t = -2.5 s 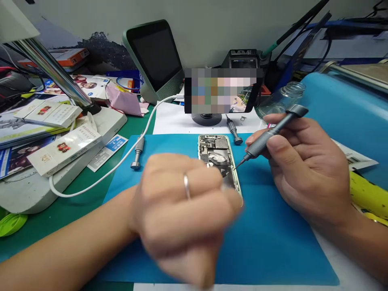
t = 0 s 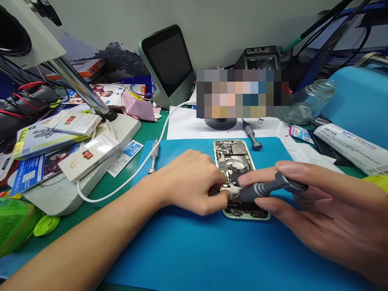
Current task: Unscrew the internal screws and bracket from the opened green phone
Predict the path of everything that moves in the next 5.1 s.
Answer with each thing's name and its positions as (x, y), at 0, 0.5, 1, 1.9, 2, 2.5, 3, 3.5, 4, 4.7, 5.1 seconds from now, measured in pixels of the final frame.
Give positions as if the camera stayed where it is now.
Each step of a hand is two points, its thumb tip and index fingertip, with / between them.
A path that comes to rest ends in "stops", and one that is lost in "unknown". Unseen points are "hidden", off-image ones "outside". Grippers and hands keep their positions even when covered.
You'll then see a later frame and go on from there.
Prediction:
dark gray precision screwdriver: (270, 187) (268, 189) (264, 194) (255, 203) (260, 206) (276, 196) (272, 197) (277, 189) (265, 190) stops
right hand: (264, 203)/(284, 168) (258, 205)/(258, 171) unknown

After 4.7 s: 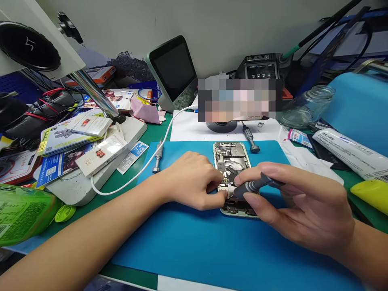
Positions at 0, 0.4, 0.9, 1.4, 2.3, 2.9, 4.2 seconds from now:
right hand: (250, 195)/(262, 166) (250, 196)/(260, 165) (251, 194)/(262, 165) (249, 193)/(257, 165) (247, 193)/(251, 169) (249, 194)/(254, 170) (249, 195)/(258, 170)

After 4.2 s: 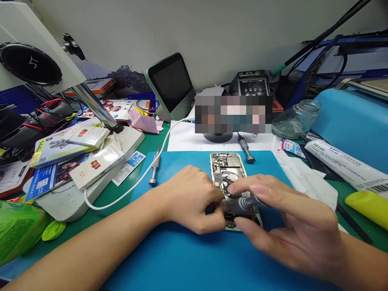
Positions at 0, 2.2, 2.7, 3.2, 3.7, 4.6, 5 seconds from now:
dark gray precision screwdriver: (244, 205) (274, 186) (263, 191) (253, 195) (245, 199) (226, 203) (235, 202)
left hand: (218, 215)/(202, 208) (192, 159)/(185, 164) (190, 159)/(183, 164) (209, 194)/(194, 196) (215, 200)/(198, 201) (216, 204)/(197, 200) (215, 199)/(197, 199)
right hand: (244, 209)/(249, 187) (256, 191)/(291, 158) unknown

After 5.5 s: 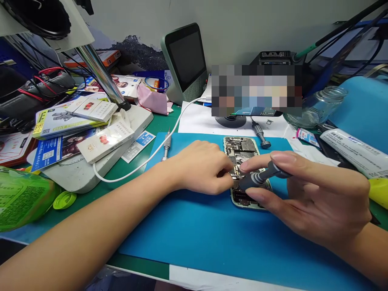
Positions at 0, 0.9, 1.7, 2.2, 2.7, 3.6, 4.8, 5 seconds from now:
dark gray precision screwdriver: (259, 176) (261, 174) (262, 172) (287, 163) (321, 155) (316, 155) (281, 166) (283, 167)
small metal bracket: hidden hidden hidden hidden hidden hidden (241, 182) (233, 174)
left hand: (230, 176)/(214, 179) (229, 178)/(213, 181) (228, 176)/(214, 180) (233, 177)/(225, 181) (234, 170)/(231, 173) (204, 137)/(193, 146) (234, 188)/(233, 186) (239, 193)/(237, 190)
right hand: (252, 185)/(271, 157) (257, 184)/(274, 149) (252, 181)/(278, 139) (265, 170)/(317, 123) (286, 162)/(376, 112) (278, 169)/outside (263, 180)/(304, 142) (264, 181)/(309, 144)

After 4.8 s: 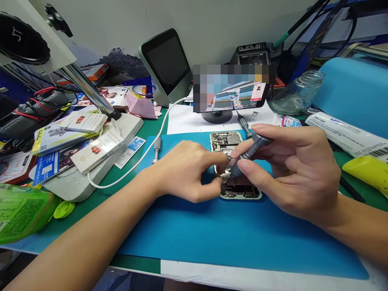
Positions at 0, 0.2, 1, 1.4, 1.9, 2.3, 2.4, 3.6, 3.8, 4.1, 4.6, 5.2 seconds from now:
dark gray precision screwdriver: (249, 154) (249, 155) (259, 150) (254, 151) (252, 151) (252, 151) (253, 150) (249, 150) (250, 150) (255, 153) (300, 112) (300, 121)
small metal bracket: (224, 174) (217, 167) (193, 145) hidden hidden hidden hidden hidden hidden hidden (194, 142) (194, 142)
left hand: (217, 180)/(218, 179) (223, 185)/(222, 183) (195, 146)/(190, 149) (196, 141)/(191, 144) (192, 141)/(189, 143) (190, 142)/(187, 144) (190, 142)/(187, 144) (213, 175)/(202, 178) (213, 175)/(203, 178) (216, 173)/(204, 177) (218, 162)/(207, 171) (217, 163)/(206, 173)
right hand: (240, 170)/(257, 129) (241, 170)/(260, 130) (247, 167)/(283, 122) (244, 167)/(275, 126) (242, 168)/(268, 125) (242, 166)/(265, 122) (241, 165)/(264, 122) (243, 160)/(257, 128) (243, 159)/(257, 127) (246, 164)/(263, 125) (282, 119)/(305, 80) (277, 110)/(270, 105)

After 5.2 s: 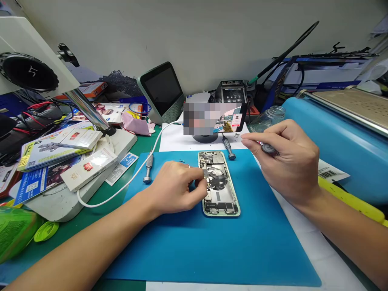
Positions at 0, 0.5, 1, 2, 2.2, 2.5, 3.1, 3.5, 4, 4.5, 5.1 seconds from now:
dark gray precision screwdriver: (266, 147) (269, 144) (235, 144) (231, 143) stops
gray precision screwdriver with silver cap: (149, 167) (149, 167) (149, 167) (149, 167) (149, 167) (149, 167) (134, 191) (212, 183) (233, 169) (235, 180) (239, 170)
left hand: (201, 181)/(192, 191) (202, 181)/(190, 188) (203, 181)/(191, 188) (203, 179)/(190, 187) (197, 168)/(184, 178) (148, 158)/(134, 174) (135, 182)/(118, 203) (182, 142)/(169, 169) (237, 170)/(239, 165) (235, 183)/(247, 180) (210, 171)/(215, 169)
right hand: (246, 140)/(241, 136) (258, 130)/(252, 136) (244, 137)/(231, 149) (228, 154)/(223, 149) (229, 152)/(225, 152) (230, 151)/(226, 151) (235, 152)/(227, 146) (242, 176)/(215, 170) (228, 176)/(219, 165) (232, 187)/(260, 157) (235, 179)/(254, 156)

